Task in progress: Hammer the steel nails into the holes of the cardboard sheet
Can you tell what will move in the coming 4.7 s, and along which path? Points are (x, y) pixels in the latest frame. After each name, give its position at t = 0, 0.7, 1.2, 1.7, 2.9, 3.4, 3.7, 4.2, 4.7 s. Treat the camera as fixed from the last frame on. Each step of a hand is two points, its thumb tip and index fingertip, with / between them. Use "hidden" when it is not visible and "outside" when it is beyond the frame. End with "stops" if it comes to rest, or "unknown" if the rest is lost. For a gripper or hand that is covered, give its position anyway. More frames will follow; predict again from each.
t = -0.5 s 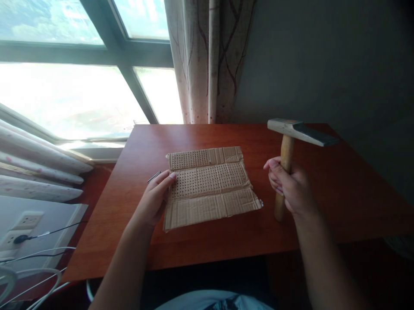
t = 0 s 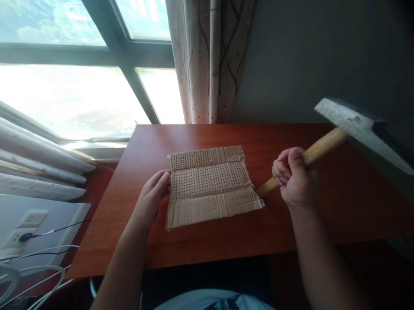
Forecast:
wooden-handled hammer: (317, 151) (319, 160) stops
left hand: (173, 174)/(178, 175) (158, 184)/(159, 181) (159, 184)/(161, 180) (160, 185)/(162, 182) (211, 155)/(210, 154) (211, 157)/(211, 156) stops
right hand: (293, 149)/(283, 163) (292, 158)/(282, 171) (291, 158)/(281, 171) (288, 160)/(281, 174) stops

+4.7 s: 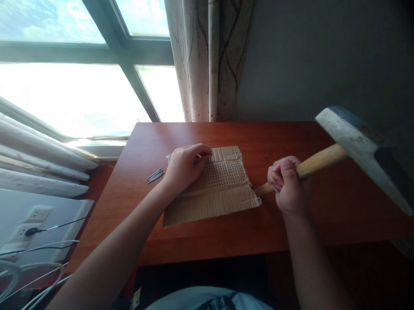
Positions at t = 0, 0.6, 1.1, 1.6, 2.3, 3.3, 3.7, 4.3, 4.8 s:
wooden-handled hammer: (319, 160) (309, 159) (273, 168) (262, 185) (269, 183) (272, 192) (272, 192) (271, 192) (281, 177)
steel nail: (208, 155) (214, 154) (213, 153) (213, 152) (213, 150) (217, 153) (217, 156) stops
left hand: (207, 156)/(210, 156) (212, 158)/(214, 158) (211, 158)/(213, 156) (211, 158)/(213, 157) (210, 157)/(214, 157) (216, 158)/(219, 158) (214, 159)/(217, 159) (212, 163)/(215, 163) (213, 163)/(216, 163)
right hand: (283, 160)/(277, 174) (275, 159)/(269, 173) (261, 171)/(258, 179) (249, 186)/(243, 185) (250, 184)/(247, 181) (255, 191)/(254, 192) (255, 191)/(255, 193) (255, 191)/(255, 193) (271, 179)/(266, 183)

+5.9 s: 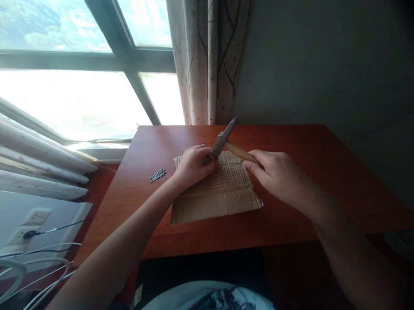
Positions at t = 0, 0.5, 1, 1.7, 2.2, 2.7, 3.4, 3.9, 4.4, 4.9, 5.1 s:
wooden-handled hammer: (247, 156) (248, 155) (246, 157) (245, 158) (245, 161) (245, 160) (245, 162) (245, 158) (242, 158) (245, 158) (240, 162)
left hand: (215, 163)/(217, 161) (217, 161)/(216, 162) (217, 161)/(216, 161) (217, 161)/(217, 161) (217, 161)/(218, 160) (217, 161)/(218, 161) (213, 175)/(215, 166) (217, 187)/(224, 171) stops

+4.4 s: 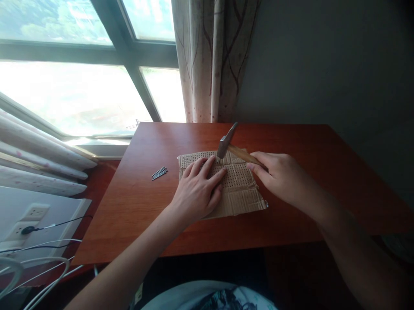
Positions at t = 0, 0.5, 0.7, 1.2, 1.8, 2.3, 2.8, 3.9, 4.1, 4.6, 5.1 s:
wooden-handled hammer: (247, 158) (250, 157) (245, 161) (247, 162) (306, 144) (305, 150) (336, 150) (305, 132) (299, 130) (284, 128) (248, 139)
left hand: (220, 187)/(228, 170) (221, 187)/(228, 171) (220, 187)/(227, 171) (221, 186)/(227, 171) (221, 186)/(227, 170) (193, 165)/(194, 152) (157, 175)/(157, 172) (159, 177)/(160, 177) (158, 177)/(159, 176) (159, 168)/(160, 168) (235, 225)/(230, 229)
right hand: (251, 164)/(249, 169) (251, 165)/(248, 167) (250, 168)/(246, 170) (249, 169)/(247, 173) (283, 138)/(273, 141) (282, 148)/(275, 153) (311, 143)/(305, 161) (295, 121)/(282, 144) (285, 122)/(275, 145) (269, 122)/(258, 143) (243, 141)/(250, 149)

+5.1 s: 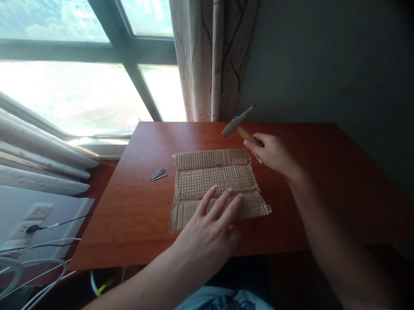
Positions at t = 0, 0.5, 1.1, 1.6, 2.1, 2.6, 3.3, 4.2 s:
wooden-handled hammer: (250, 139) (260, 153) (259, 152) (258, 153) (274, 149) (281, 158) (280, 159) (278, 160)
left hand: (237, 232)/(231, 236) (232, 227)/(230, 226) (228, 222)/(232, 221) (227, 221)/(224, 224) (218, 161)/(217, 158) (219, 153)/(220, 153) stops
right hand: (244, 141)/(253, 150) (242, 150)/(253, 153) (242, 153)/(250, 151) (240, 148)/(250, 151) (261, 141)/(265, 151) (270, 149)/(273, 160) (268, 153)/(272, 165) (267, 155)/(272, 168)

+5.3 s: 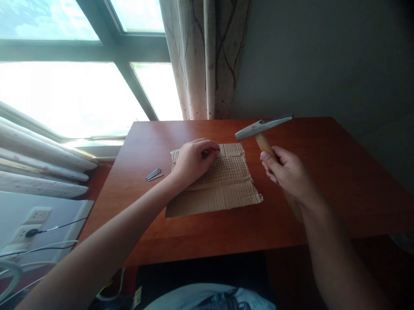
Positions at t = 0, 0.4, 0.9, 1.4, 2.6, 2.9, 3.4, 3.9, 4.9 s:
wooden-handled hammer: (272, 158) (259, 160) (251, 169) stops
right hand: (261, 153)/(267, 166) (249, 159)/(257, 169) (244, 171)/(253, 180) stops

